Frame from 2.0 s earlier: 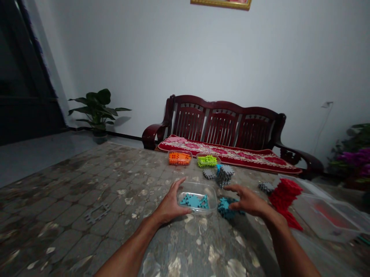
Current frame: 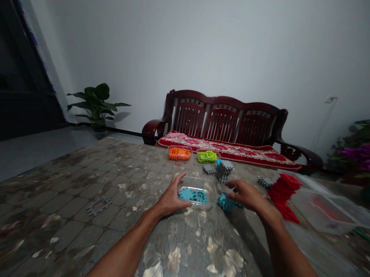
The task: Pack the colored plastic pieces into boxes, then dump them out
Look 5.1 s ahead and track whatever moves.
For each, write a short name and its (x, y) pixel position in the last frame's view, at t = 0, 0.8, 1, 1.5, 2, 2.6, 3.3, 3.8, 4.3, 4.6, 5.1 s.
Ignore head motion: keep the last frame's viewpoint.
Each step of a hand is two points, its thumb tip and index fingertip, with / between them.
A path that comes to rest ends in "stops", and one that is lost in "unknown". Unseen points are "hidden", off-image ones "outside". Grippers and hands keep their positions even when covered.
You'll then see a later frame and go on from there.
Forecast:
teal toothed tile: (224, 200) (229, 191) (218, 190) (189, 192) (189, 192) (189, 192) (189, 192) (189, 192) hidden hidden hidden
teal toothed tile: hidden hidden hidden hidden (226, 200) (215, 189) (203, 197) (203, 197) hidden hidden hidden
teal toothed tile: hidden hidden hidden hidden hidden hidden (225, 199) (227, 196) (202, 194) stops
right hand: (229, 194)/(224, 186) (231, 199)/(226, 184) (221, 200)/(216, 184) (216, 186)/(210, 178) (232, 209)/(223, 190) (219, 198)/(214, 179) (232, 205)/(226, 191) (234, 202)/(227, 191) (217, 197)/(206, 181) (228, 193)/(223, 182) (242, 204)/(233, 194)

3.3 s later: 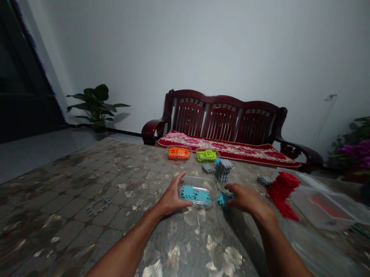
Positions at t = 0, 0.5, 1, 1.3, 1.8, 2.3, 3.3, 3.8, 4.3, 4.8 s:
teal toothed tile: (224, 198) (226, 195) (201, 193) (201, 193) (201, 193) (201, 193) hidden hidden hidden hidden
teal square frame piece: hidden hidden hidden hidden (235, 195) (225, 183) (199, 189) hidden hidden hidden
teal toothed tile: hidden hidden hidden hidden (224, 201) (224, 201) (224, 201) (223, 198) (221, 182) (201, 193)
right hand: (231, 204)/(225, 190) (233, 201)/(226, 190) (216, 196)/(205, 180) (227, 192)/(222, 181) (241, 203)/(233, 192) (229, 191)/(222, 176) (227, 188)/(221, 182) (229, 210)/(221, 192) (227, 192)/(220, 176) (227, 198)/(221, 185)

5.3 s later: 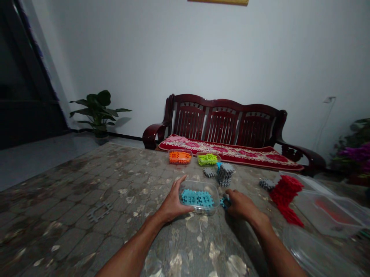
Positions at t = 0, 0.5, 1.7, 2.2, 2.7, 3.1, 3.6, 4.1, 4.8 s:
teal square frame piece: (225, 202) (189, 194) stops
stack of bright blue tiles: (219, 165) (219, 165) (219, 165) (220, 164) (227, 168) (233, 171) (241, 183) (232, 195) (230, 200)
right hand: (234, 207)/(226, 196) (214, 191)/(206, 176) (226, 174)/(225, 165) (224, 174)/(222, 165) unknown

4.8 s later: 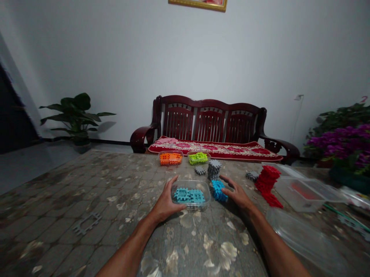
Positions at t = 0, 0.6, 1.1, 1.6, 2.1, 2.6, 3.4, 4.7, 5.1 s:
bright blue frame piece: (219, 185) (219, 183) (198, 193) (198, 193) (198, 193) hidden hidden hidden hidden
bright blue frame piece: hidden hidden hidden (218, 186) (215, 185) (215, 181) (192, 191) stops
right hand: (221, 189)/(219, 177) (221, 187)/(221, 176) (206, 190)/(204, 177) (219, 190)/(218, 180) (219, 191)/(217, 181) (219, 185)/(219, 185) (221, 185)/(219, 178) (221, 187)/(218, 182) (222, 184)/(218, 184)

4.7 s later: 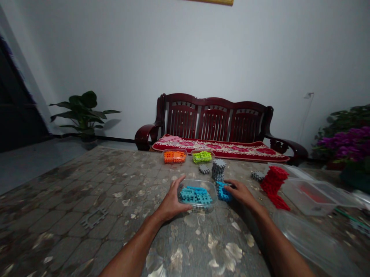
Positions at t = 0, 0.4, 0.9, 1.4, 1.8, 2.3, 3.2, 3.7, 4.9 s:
bright blue frame piece: (223, 185) (224, 185) (229, 184) (237, 187) (241, 187) (200, 189) stops
bright blue solid tile: hidden hidden hidden (226, 187) (226, 187) (226, 187) (226, 187) (227, 188) (206, 200)
left hand: (190, 207)/(185, 176) (189, 207)/(185, 176) (189, 207)/(185, 177) (190, 207)/(185, 176) (192, 210)/(186, 176) (195, 214)/(187, 177) stops
right hand: (225, 187)/(223, 182) (226, 183)/(222, 183) (236, 186)/(230, 185) (235, 190)/(236, 183) (239, 187)/(241, 180) (201, 197)/(199, 178) (235, 192)/(227, 182) (232, 193)/(227, 185) (230, 202)/(221, 185)

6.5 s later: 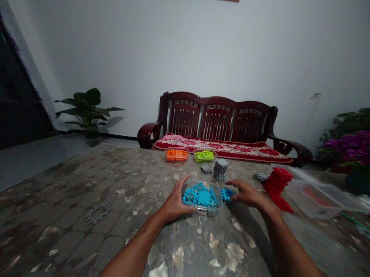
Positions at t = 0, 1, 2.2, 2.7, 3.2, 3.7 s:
bright blue solid tile: (227, 193) (226, 210) (191, 192) (191, 192) hidden hidden
bright blue frame piece: hidden hidden (227, 193) (231, 193) (210, 183) (202, 193)
right hand: (232, 198)/(225, 183) (232, 214)/(229, 204) (225, 180)/(221, 176) (231, 201)/(225, 188) (211, 192)/(208, 177) (204, 198)/(198, 191)

